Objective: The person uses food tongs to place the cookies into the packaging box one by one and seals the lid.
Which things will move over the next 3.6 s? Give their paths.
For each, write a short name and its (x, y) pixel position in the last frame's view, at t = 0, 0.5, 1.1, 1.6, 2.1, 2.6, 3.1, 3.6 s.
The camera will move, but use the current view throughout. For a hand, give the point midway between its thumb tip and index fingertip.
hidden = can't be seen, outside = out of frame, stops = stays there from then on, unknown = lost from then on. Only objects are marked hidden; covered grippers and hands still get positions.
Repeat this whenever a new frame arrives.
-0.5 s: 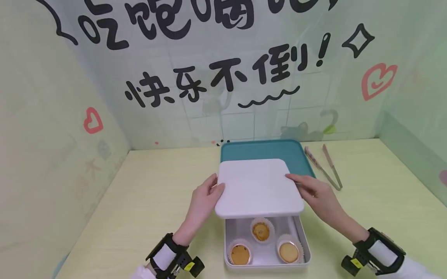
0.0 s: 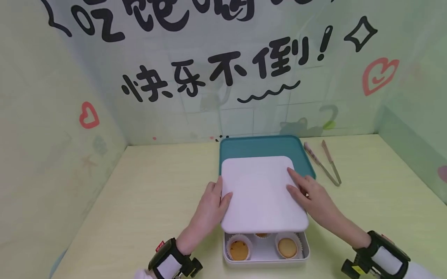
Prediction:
white square box lid: (263, 193) (265, 212) (264, 219) stops
left hand: (223, 184) (225, 198) (228, 203) stops
right hand: (283, 177) (283, 194) (283, 199) (283, 201) stops

